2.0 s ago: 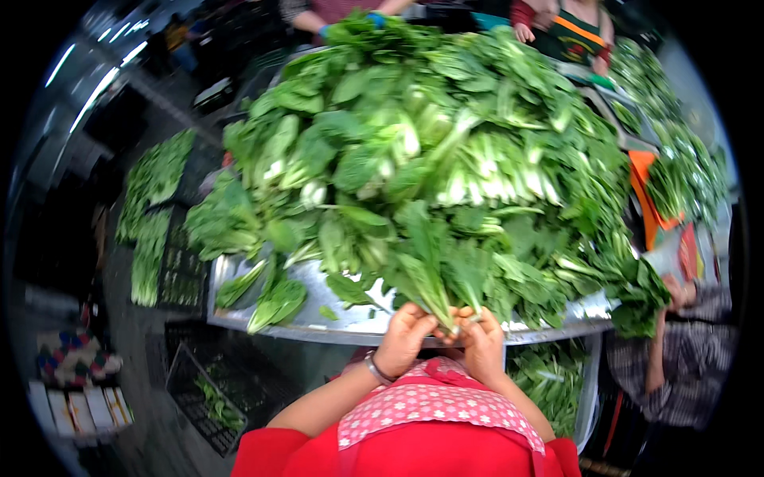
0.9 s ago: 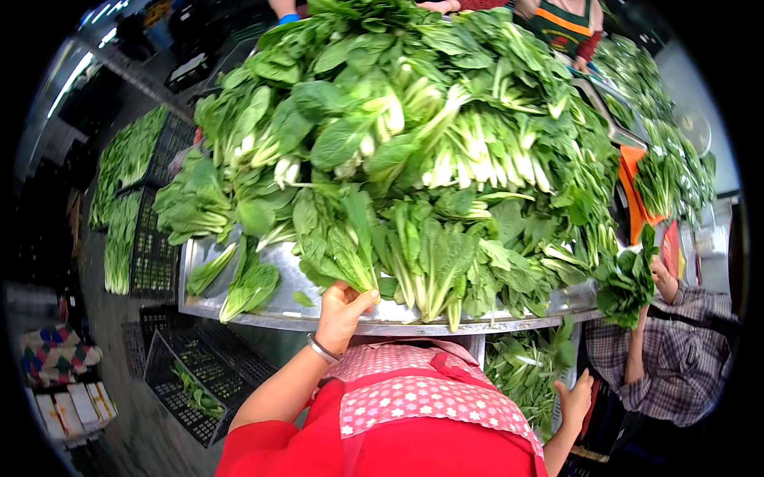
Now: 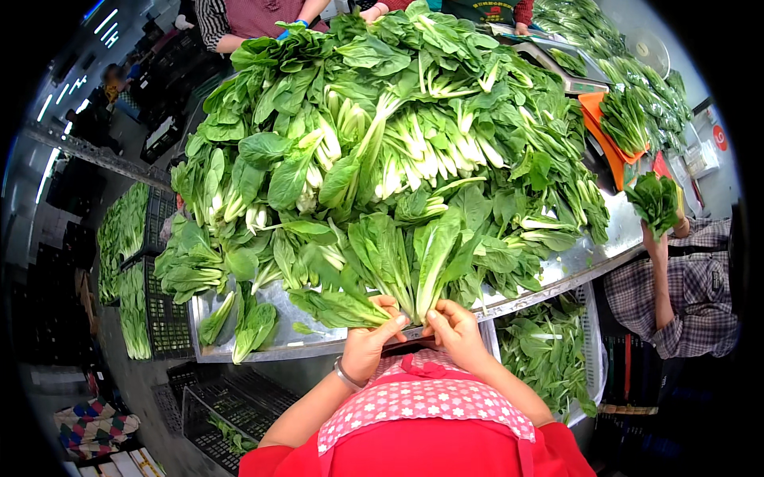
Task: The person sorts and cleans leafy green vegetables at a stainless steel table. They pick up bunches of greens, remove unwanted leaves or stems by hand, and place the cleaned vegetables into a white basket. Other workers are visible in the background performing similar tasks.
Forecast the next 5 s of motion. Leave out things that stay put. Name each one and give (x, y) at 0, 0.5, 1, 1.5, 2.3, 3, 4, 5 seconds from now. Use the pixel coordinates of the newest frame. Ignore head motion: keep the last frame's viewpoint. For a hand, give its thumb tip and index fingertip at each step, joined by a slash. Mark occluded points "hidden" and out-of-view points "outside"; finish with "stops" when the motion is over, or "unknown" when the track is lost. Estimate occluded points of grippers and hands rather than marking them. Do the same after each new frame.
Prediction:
bunch of leafy greens: (343, 304) (361, 292) (324, 276) (344, 295) (374, 283) (374, 287) (378, 289) (402, 282)
left hand: (401, 321)/(392, 300) (409, 315)/(406, 312) (367, 299)/(361, 290) (403, 315)/(401, 307) (410, 315)/(411, 314) (410, 319)/(415, 317) (412, 331)/(419, 327) (418, 336)/(405, 305)
right hand: (429, 315)/(425, 312) (428, 318)/(422, 318) (446, 305)/(443, 305) (428, 311)/(425, 304) (423, 319)/(420, 314) (425, 324)/(421, 314) (426, 334)/(430, 328) (419, 323)/(419, 309)

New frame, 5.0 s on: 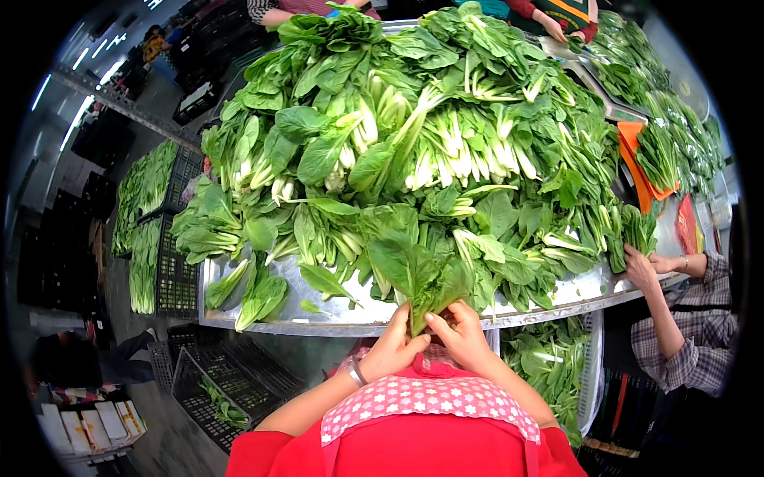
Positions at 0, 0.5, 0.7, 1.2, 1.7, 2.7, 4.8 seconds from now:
bunch of leafy greens: (418, 277) (388, 274) (408, 305) (396, 297) (347, 270) (338, 291) (327, 286)
broad-leaved bok choy plant: hidden hidden (384, 244) (384, 244) (384, 244) (402, 255) (368, 254)
left hand: (425, 333)/(417, 300) (424, 340)/(426, 327) (428, 344)/(431, 327) (443, 329)/(435, 327) (389, 287)/(384, 279) (394, 314)/(387, 308) (384, 300)/(375, 296)
right hand: (428, 320)/(430, 306) (423, 326)/(439, 310) (419, 339)/(432, 330) (516, 338)/(511, 331) (471, 319)/(468, 316) (408, 317)/(409, 311) (415, 319)/(415, 315)

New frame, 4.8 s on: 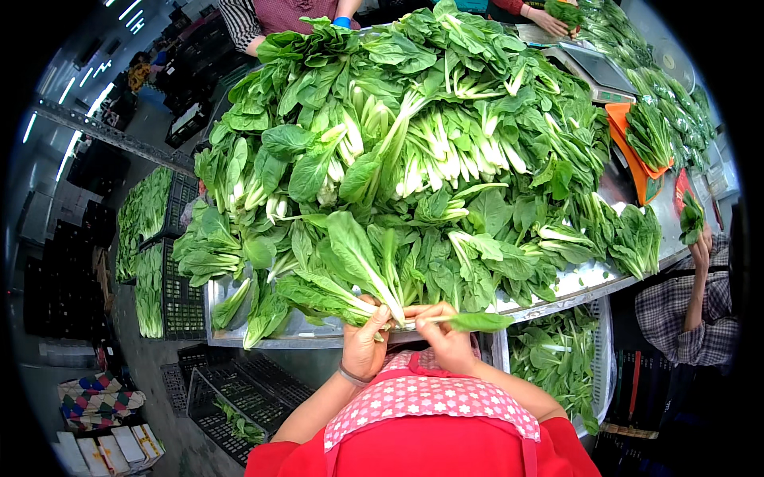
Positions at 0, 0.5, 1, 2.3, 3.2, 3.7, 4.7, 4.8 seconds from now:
bunch of leafy greens: (328, 298) (344, 299) (358, 282) (298, 281) (329, 302) (333, 297) (334, 308) (344, 305)
broad-leaved bok choy plant: (364, 265) (382, 263) (389, 260) hidden hidden hidden hidden hidden
slender bok choy plant: hidden hidden hidden hidden (408, 260) (377, 278) (373, 275) (370, 275)
left hand: (385, 308)/(376, 305) (403, 318)/(395, 310) (403, 316)/(392, 309) (344, 300)/(337, 281) (382, 321)/(372, 306) (387, 320)/(380, 311) (385, 326)/(384, 318) (389, 327)/(389, 319)
right hand: (417, 324)/(417, 320) (413, 323)/(414, 314) (573, 336)/(562, 331) (571, 319)/(564, 317) (411, 319)/(411, 309) (407, 325)/(402, 322) (400, 326)/(400, 319) (398, 329)/(400, 319)

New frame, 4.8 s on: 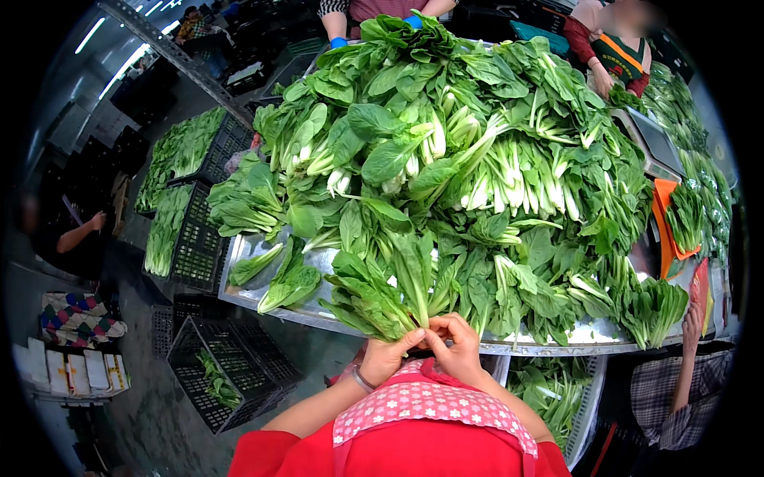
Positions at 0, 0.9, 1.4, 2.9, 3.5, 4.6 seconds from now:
bunch of leafy greens: (380, 296) (392, 277) (385, 276) (357, 290) (371, 283) (405, 258)
leafy bok choy plant: hidden hidden (496, 254) (448, 259) (405, 279) hidden
left hand: (418, 329)/(419, 322) (424, 324)/(429, 309) (423, 317)/(429, 306) (404, 317)/(411, 304) (418, 320)/(426, 301) (435, 305)/(433, 288)
right hand: (426, 333)/(429, 324) (537, 276)/(538, 261) (513, 278)/(523, 267) (451, 311)/(454, 303) (435, 329)/(442, 317) (564, 391)/(560, 385)

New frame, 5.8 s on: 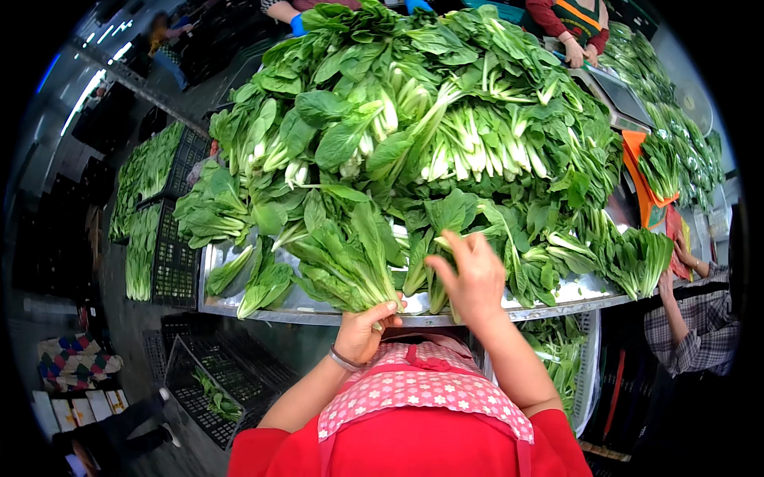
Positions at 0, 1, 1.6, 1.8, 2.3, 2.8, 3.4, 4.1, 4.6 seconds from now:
bunch of leafy greens: (349, 262) (358, 260) (333, 257) (346, 263) (357, 261) (363, 258) (362, 258) (362, 245) (361, 255)
round-leaved bok choy plant: (451, 217) (483, 235) (449, 235) (434, 237) (402, 264) hidden hidden hidden hidden
left hand: (393, 304)/(395, 290) (391, 297)/(394, 278) (384, 299)/(388, 277) (395, 302)/(397, 281) (396, 302)/(401, 288) (396, 301)/(398, 282) (407, 299)/(404, 287) (399, 288)/(400, 274) (400, 304)/(400, 286)
right hand: (436, 262)/(447, 243) (502, 261)/(498, 249) (449, 291)/(455, 269) (436, 295)/(444, 279) (419, 306)/(427, 299) (416, 305)/(425, 282) (420, 305)/(423, 289) (551, 377)/(560, 371) (414, 308)/(422, 275)

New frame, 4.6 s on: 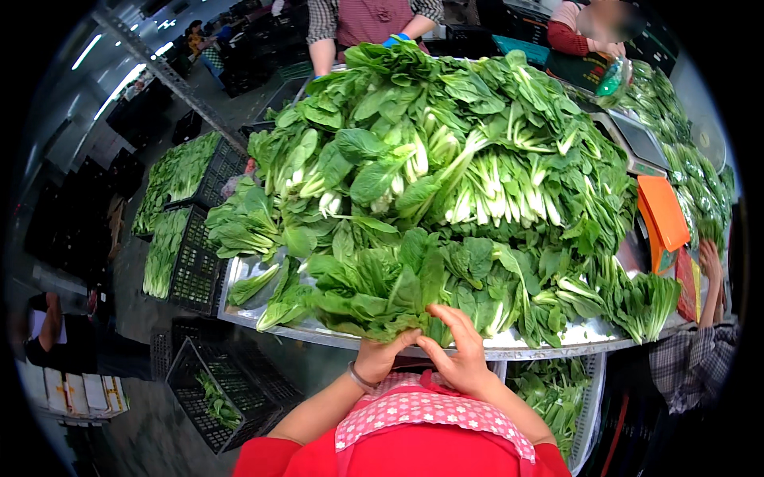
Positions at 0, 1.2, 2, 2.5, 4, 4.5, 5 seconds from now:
bunch of leafy greens: (382, 286) (323, 307) (391, 289) (404, 285) hidden hidden hidden
left hand: (413, 335)/(415, 318) (367, 341)/(362, 325) (392, 345)/(357, 308) (380, 357)/(363, 331) (404, 326)/(394, 308) (312, 328)/(300, 304) (280, 308)/(275, 294)
right hand: (426, 339)/(436, 309) (460, 277)/(466, 274) (383, 320)/(370, 311) (406, 313)/(389, 293) (688, 300)/(689, 297) (482, 332)/(478, 325) (447, 336)/(445, 322)

